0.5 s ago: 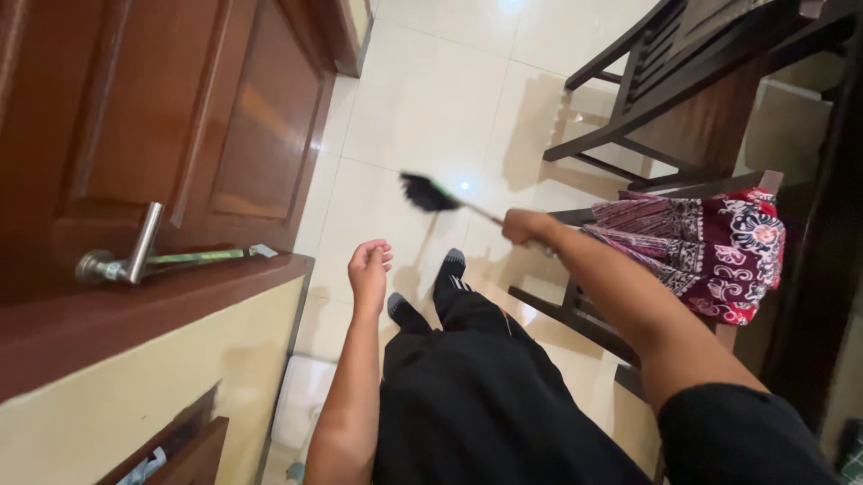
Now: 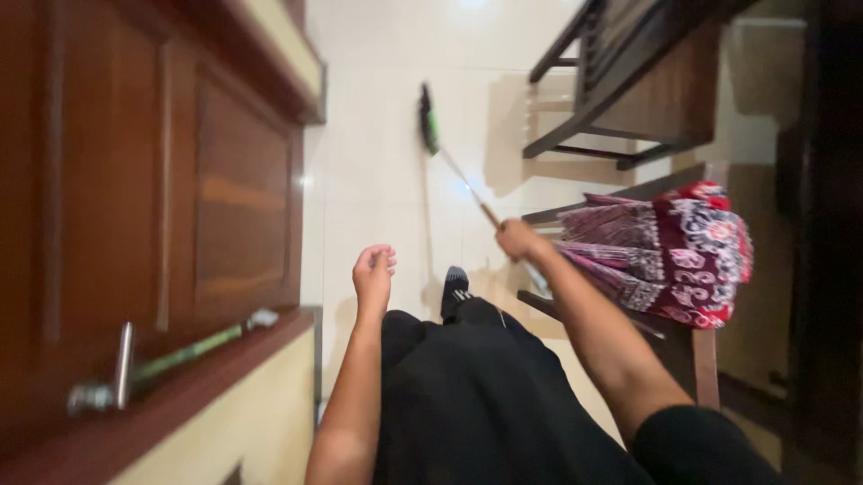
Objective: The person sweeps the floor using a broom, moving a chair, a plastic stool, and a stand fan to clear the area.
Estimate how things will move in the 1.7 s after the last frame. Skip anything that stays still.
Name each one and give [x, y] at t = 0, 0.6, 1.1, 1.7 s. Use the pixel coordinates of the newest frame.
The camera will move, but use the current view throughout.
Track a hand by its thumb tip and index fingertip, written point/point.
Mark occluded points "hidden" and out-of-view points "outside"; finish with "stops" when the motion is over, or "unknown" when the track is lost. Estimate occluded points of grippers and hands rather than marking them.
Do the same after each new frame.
green broom with black bristles: [468, 187] [481, 294] [466, 345] [418, 231]
left hand: [383, 252]/[388, 247] [435, 224]/[441, 227] [410, 235]/[413, 240] [388, 224]/[392, 229]
right hand: [500, 234]/[501, 240] [470, 355]/[465, 357] [418, 371]/[433, 372] [402, 280]/[396, 285]

